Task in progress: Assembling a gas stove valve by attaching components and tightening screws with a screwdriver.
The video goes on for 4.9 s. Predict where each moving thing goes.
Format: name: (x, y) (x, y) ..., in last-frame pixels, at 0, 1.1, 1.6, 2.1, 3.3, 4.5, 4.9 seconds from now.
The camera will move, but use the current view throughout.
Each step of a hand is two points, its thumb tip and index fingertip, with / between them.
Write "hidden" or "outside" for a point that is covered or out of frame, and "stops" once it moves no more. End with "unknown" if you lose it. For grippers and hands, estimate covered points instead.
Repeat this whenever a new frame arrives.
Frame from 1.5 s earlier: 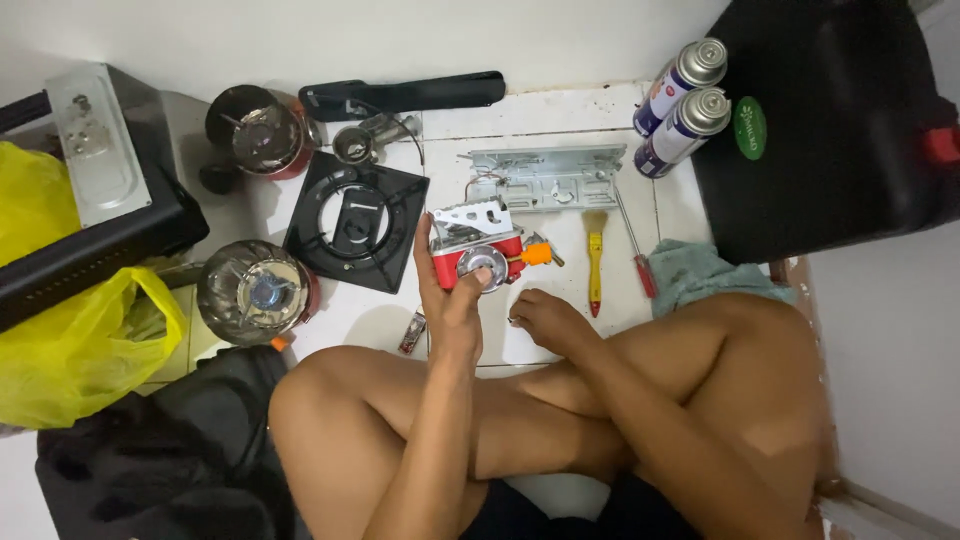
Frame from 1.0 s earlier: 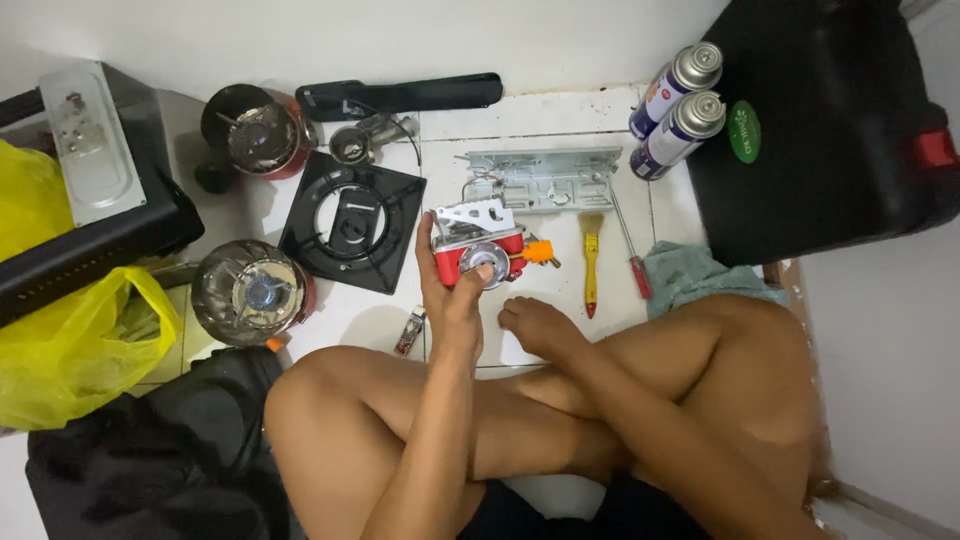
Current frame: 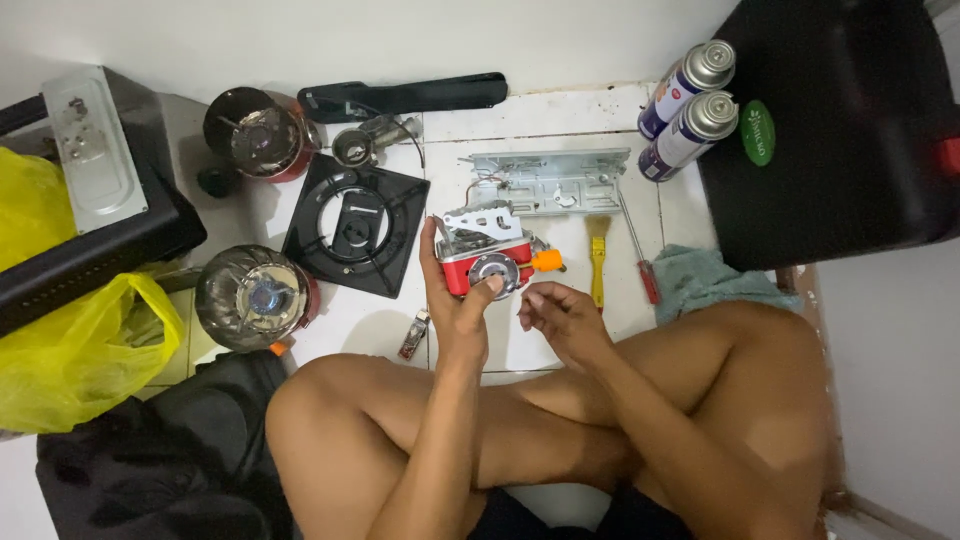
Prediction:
red portable gas stove with silver valve: (483, 253) (516, 260) (517, 260) (516, 259) (521, 261) (528, 269) (528, 268)
left hand: (493, 281)/(426, 224) (534, 292)/(462, 223) (539, 293)/(463, 222) (541, 293)/(466, 225) (544, 296)/(467, 230) (546, 288)/(479, 246) (546, 287)/(481, 246)
right hand: (535, 295)/(524, 291) (552, 295)/(555, 287) (554, 292)/(552, 287) (555, 291)/(550, 287) (560, 281)/(554, 287) (551, 281)/(561, 261) (551, 281)/(561, 264)

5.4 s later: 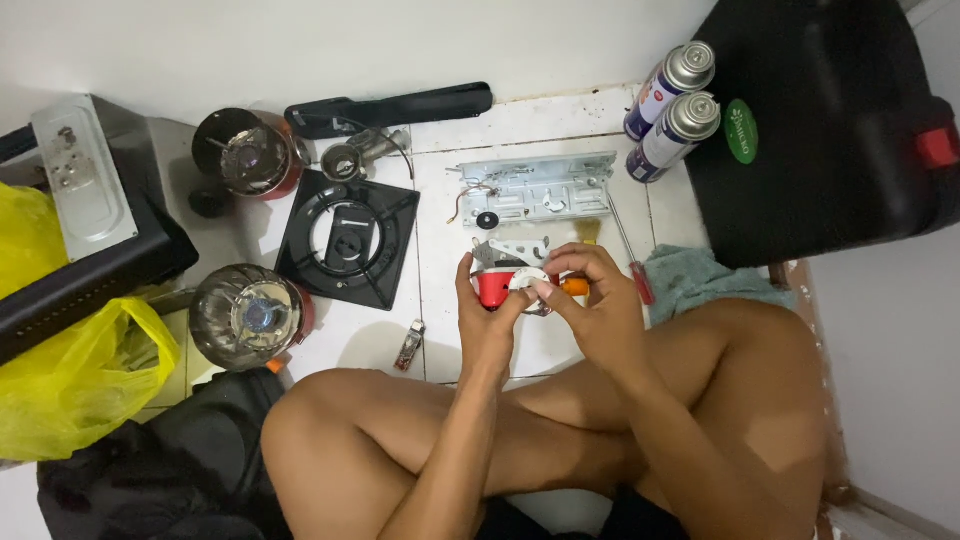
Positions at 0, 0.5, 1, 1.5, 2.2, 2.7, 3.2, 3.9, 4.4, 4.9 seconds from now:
red-handled screwdriver: (630, 255) (630, 255) (630, 255) (630, 255) (640, 263) (741, 264) (668, 339) (661, 337) (657, 334) (650, 330)
left hand: (534, 292)/(469, 257) (537, 290)/(471, 261) (535, 289)/(470, 262) (533, 285)/(470, 264) (519, 280)/(462, 262) (511, 287)/(475, 258) (525, 277)/(462, 253) (529, 278)/(463, 245) stops
right hand: (535, 287)/(545, 269) (533, 284)/(544, 268) (547, 273)/(551, 263) (552, 271)/(551, 262) (644, 264)/(648, 281) (765, 267)/(771, 249) (675, 312)/(670, 294) (667, 316)/(665, 302) stops

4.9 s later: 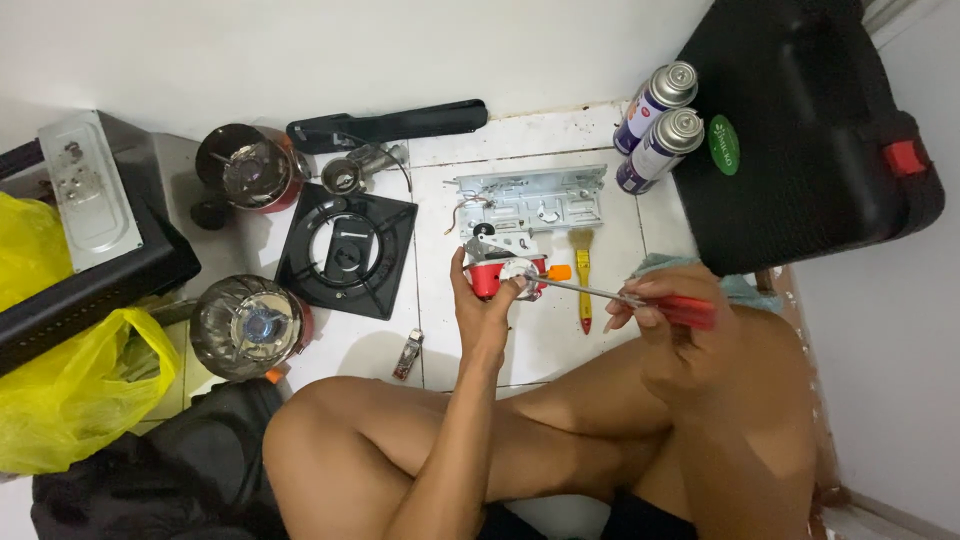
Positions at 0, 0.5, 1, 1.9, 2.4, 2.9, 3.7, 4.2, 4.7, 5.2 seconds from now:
red-handled screwdriver: (627, 297) (636, 300) (632, 302) (637, 287) (644, 273) (641, 286) (633, 293) (601, 295) (571, 275) (569, 278)
right hand: (646, 303)/(642, 292) (660, 306)/(660, 291) (650, 308)/(649, 296) (669, 290)/(658, 275) (703, 264)/(684, 259) (675, 293)/(676, 274) (649, 300)/(660, 281) (584, 308)/(619, 286) (567, 289)/(585, 258) (586, 288)/(587, 260)

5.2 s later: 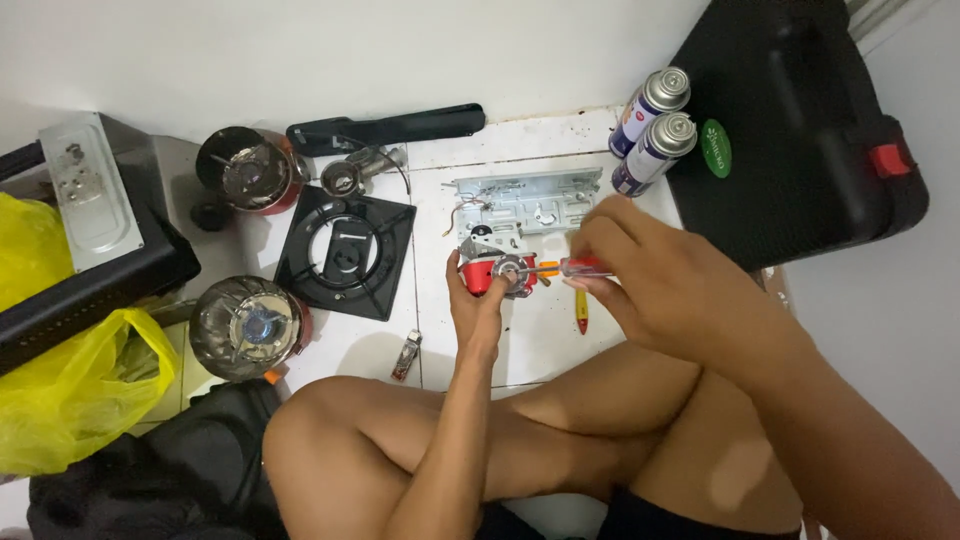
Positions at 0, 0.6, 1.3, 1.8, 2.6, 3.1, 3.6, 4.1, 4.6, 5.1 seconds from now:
red portable gas stove with silver valve: (495, 266) (492, 263) (482, 257) (475, 256) (470, 255) (467, 252) (468, 250) (469, 251) (470, 248) (477, 253)
red-handled screwdriver: (564, 267) (565, 258) (569, 256) (578, 254) (578, 270) (575, 278) (580, 287) (584, 290) (595, 297) (593, 320)
left hand: (506, 278)/(459, 252) (503, 276)/(456, 251) (507, 271)/(444, 248) (502, 268)/(434, 244) (500, 265)/(425, 236) (500, 268)/(421, 237) (503, 275)/(422, 234) (501, 272)/(420, 234) (503, 276)/(419, 232) (443, 259)/(442, 230)
right hand: (580, 280)/(581, 253) (572, 262)/(576, 241) (580, 254)/(602, 235) (598, 267)/(602, 227) (585, 281)/(611, 259) (590, 283)/(618, 277) (599, 287)/(608, 292) (591, 302)/(605, 298) (612, 308)/(619, 298) (607, 341)/(632, 326)

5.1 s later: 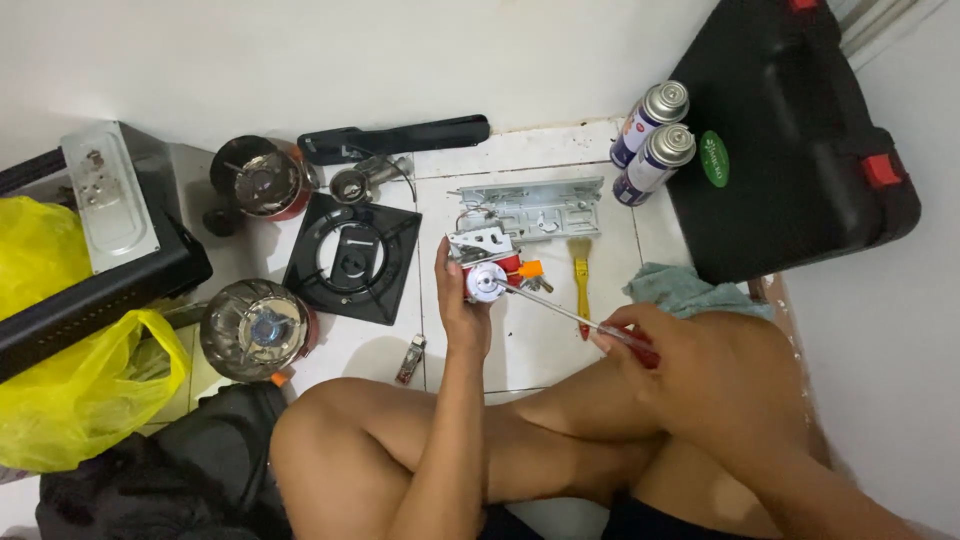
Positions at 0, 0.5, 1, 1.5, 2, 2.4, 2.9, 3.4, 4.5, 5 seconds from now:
red portable gas stove with silver valve: (483, 262) (505, 272) (509, 276) (509, 274) (484, 267) (481, 266) (474, 261) (468, 259) stops
red-handled screwdriver: (594, 326) (539, 288) (512, 338) (511, 337) (561, 294) (583, 338) (585, 338) (588, 336) stops
left hand: (450, 267)/(449, 240) (489, 268)/(465, 232) (496, 270)/(474, 239) (495, 270)/(473, 240) (471, 270)/(451, 247) (488, 274)/(442, 247) (490, 280)/(424, 243) (496, 277)/(421, 242) (504, 279)/(417, 240) (506, 280)/(413, 239)
right hand: (608, 345)/(632, 331) (527, 338)/(545, 270) (509, 322)/(511, 280) (514, 323)/(513, 278) (568, 319)/(567, 296) (596, 353)/(598, 328) (589, 362)/(594, 340) (598, 360)/(601, 337) (593, 351)/(607, 342) (606, 351)/(604, 350)

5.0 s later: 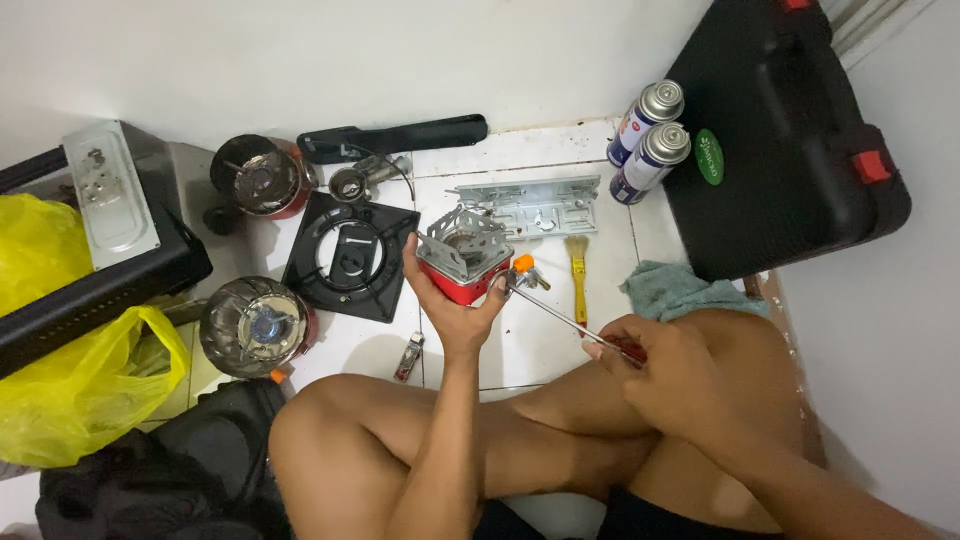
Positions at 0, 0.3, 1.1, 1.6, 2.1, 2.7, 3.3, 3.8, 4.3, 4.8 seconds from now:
red portable gas stove with silver valve: (465, 253) (465, 254) (455, 256) (430, 263) (455, 262) (481, 263) (499, 269) (505, 272) (524, 280) (509, 284)
red-handled screwdriver: (588, 332) (588, 332) (588, 332) (560, 355) (567, 346) (599, 327) (522, 329) (524, 341) (533, 333) (577, 340)
small dark screw: hidden hidden hidden hidden (506, 336) (559, 306) (439, 344) (437, 363) (456, 340) hidden
left hand: (504, 280)/(411, 239) (508, 279)/(410, 238) (502, 279)/(400, 240) (421, 266)/(389, 254) (429, 273)/(411, 245) (458, 274)/(437, 241) (486, 284)/(445, 239) (489, 288)/(451, 236) (524, 297)/(485, 245) (515, 283)/(468, 254)
right hand: (603, 350)/(602, 350) (607, 347)/(604, 348) (604, 349)/(595, 351) (571, 356)/(565, 351) (580, 348)/(573, 338) (585, 344)/(593, 326) (526, 323)/(526, 268) (532, 323)/(527, 274) (550, 329)/(548, 275) (573, 347)/(579, 331)

